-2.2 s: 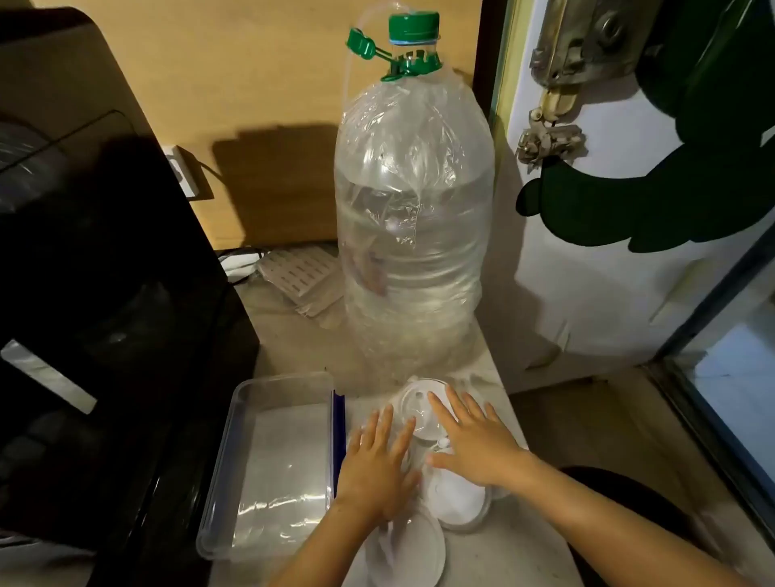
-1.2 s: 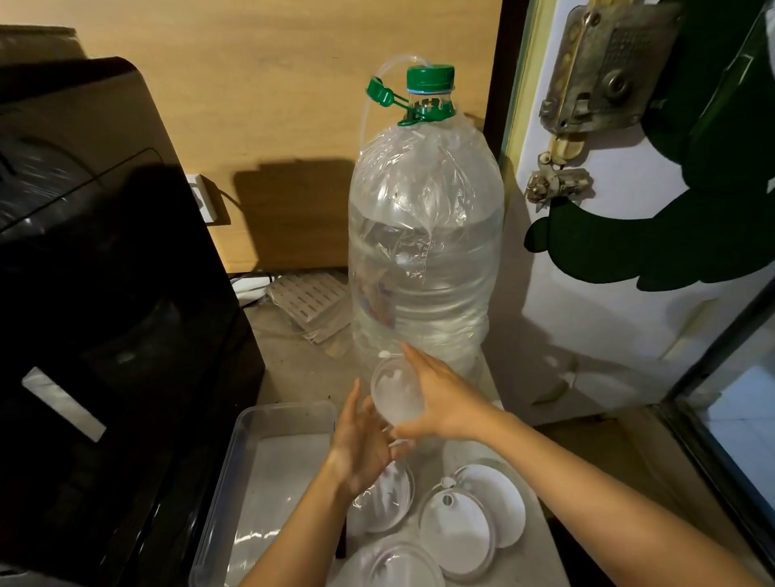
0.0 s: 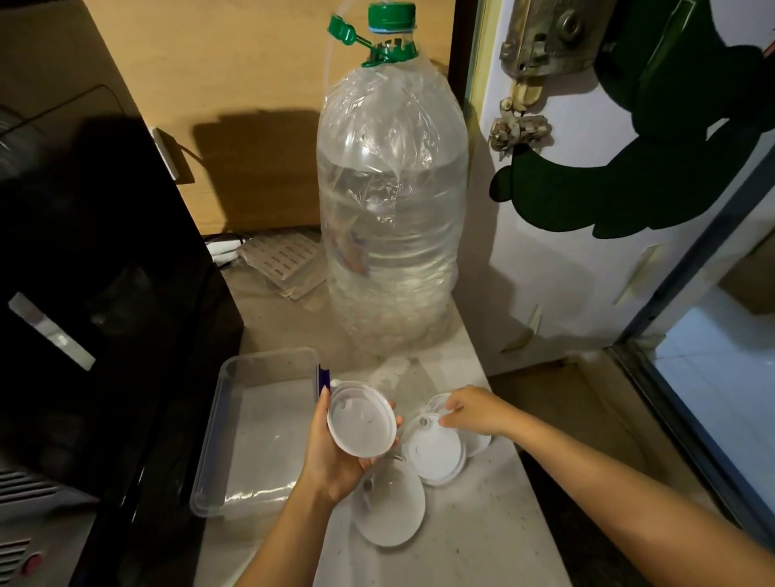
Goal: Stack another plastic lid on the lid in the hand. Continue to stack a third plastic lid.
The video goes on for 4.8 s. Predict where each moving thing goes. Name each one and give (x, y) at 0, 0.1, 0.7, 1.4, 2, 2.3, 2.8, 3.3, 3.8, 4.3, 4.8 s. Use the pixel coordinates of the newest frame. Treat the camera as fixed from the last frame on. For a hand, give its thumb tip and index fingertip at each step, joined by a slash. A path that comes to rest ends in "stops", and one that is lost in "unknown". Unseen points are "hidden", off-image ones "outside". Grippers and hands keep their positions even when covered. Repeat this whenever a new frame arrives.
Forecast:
white plastic cup lid: (362, 420) (361, 428) (359, 438) hidden hidden hidden hidden hidden hidden hidden hidden
white plastic cup lid: (434, 448) (433, 449) (430, 442) (359, 389) (349, 401) (353, 405) (355, 422) (352, 436) (343, 437) (344, 417) hidden
white plastic cup lid: (464, 426) (464, 426) (464, 426) (464, 426) (464, 426) (464, 426) (464, 426) (458, 415) (457, 415) (419, 361) (353, 401)
left hand: (336, 380)/(380, 394) (336, 387)/(380, 401) (332, 401)/(378, 408) (347, 370)/(392, 368) (354, 402)/(388, 389) (355, 408)/(389, 386) (355, 420)/(387, 393) (340, 433)/(368, 402) (329, 435)/(358, 399) (335, 406)/(360, 383) (336, 404)/(362, 374)
right hand: (438, 419)/(449, 426) (435, 425)/(461, 419) (432, 423)/(447, 427) (363, 384)/(363, 374) (352, 388)/(348, 401) (347, 397)/(339, 405) (359, 415)/(344, 413) (447, 452)/(438, 366) (454, 453)/(432, 378) (405, 388)/(404, 319) (335, 425)/(332, 356)

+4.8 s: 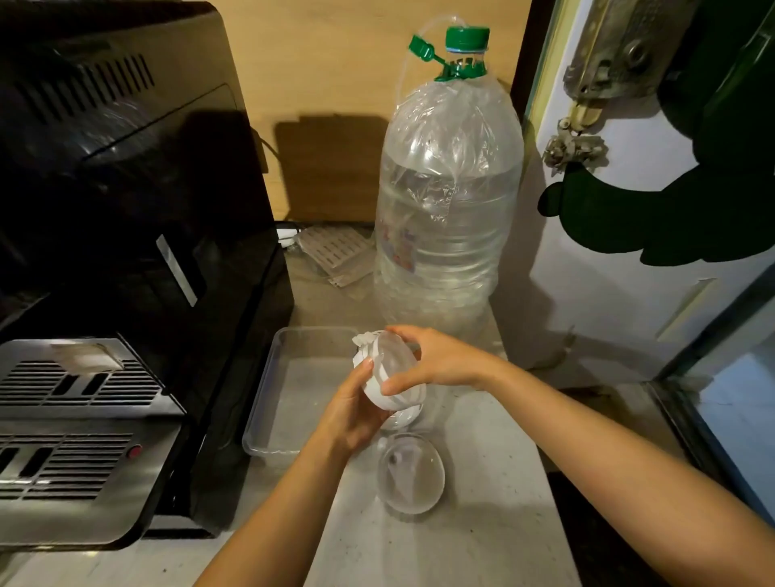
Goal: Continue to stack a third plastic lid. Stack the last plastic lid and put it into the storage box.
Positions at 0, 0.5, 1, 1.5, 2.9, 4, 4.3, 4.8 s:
white plastic cup lid: (397, 368) (380, 377) (332, 381) (315, 389) hidden hidden hidden hidden
white plastic cup lid: (401, 409) (401, 409) (401, 409) (386, 403) (399, 329) (383, 350) (374, 375) (361, 412)
left hand: (386, 364)/(405, 349) (380, 373)/(398, 353) (324, 376)/(339, 352) (312, 391)/(326, 360) (360, 311)/(386, 311) (383, 341)/(393, 324) (366, 378)/(377, 359) (354, 411)/(364, 385)
right hand: (378, 387)/(379, 332) (362, 402)/(365, 333) (367, 348)/(385, 316) (368, 432)/(382, 365) (404, 370)/(364, 296) (404, 386)/(347, 316) (401, 410)/(398, 306) (387, 515)/(402, 423)

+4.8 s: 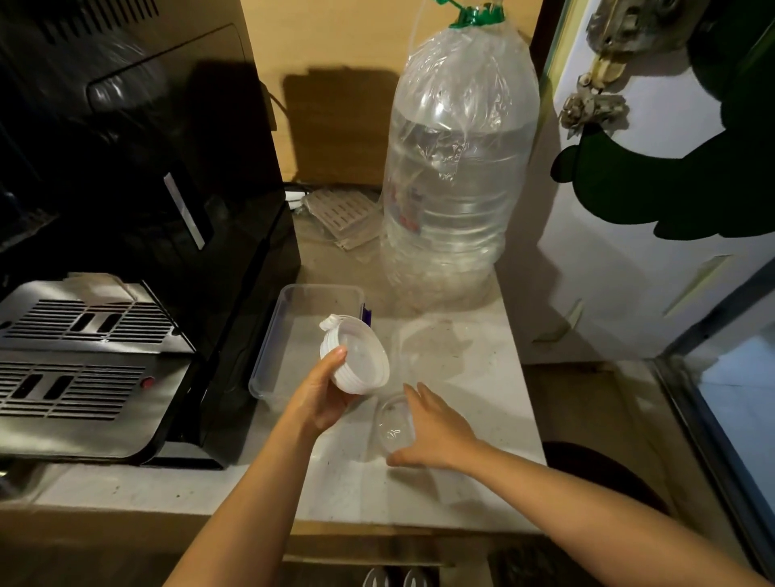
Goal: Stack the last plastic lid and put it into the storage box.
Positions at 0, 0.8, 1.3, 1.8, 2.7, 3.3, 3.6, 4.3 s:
white plastic cup lid: (360, 352) (362, 320) hidden hidden hidden hidden hidden hidden
white plastic cup lid: (403, 427) (426, 316) (391, 281) (385, 268) (360, 261) (331, 286) (328, 317) (329, 337)
left hand: (353, 354)/(365, 337) (359, 317)/(372, 307) (375, 276)/(393, 272) (375, 261)/(396, 257) (368, 262)/(364, 242) (343, 319)/(307, 255) (339, 343)/(309, 285) (345, 369)/(319, 307)
right hand: (384, 457)/(402, 377) (405, 348)/(420, 289) (378, 316)/(386, 247) (376, 305)/(367, 232) (355, 278)/(345, 228) (329, 306)/(320, 259) (331, 336)/(318, 301) (330, 355)/(342, 332)

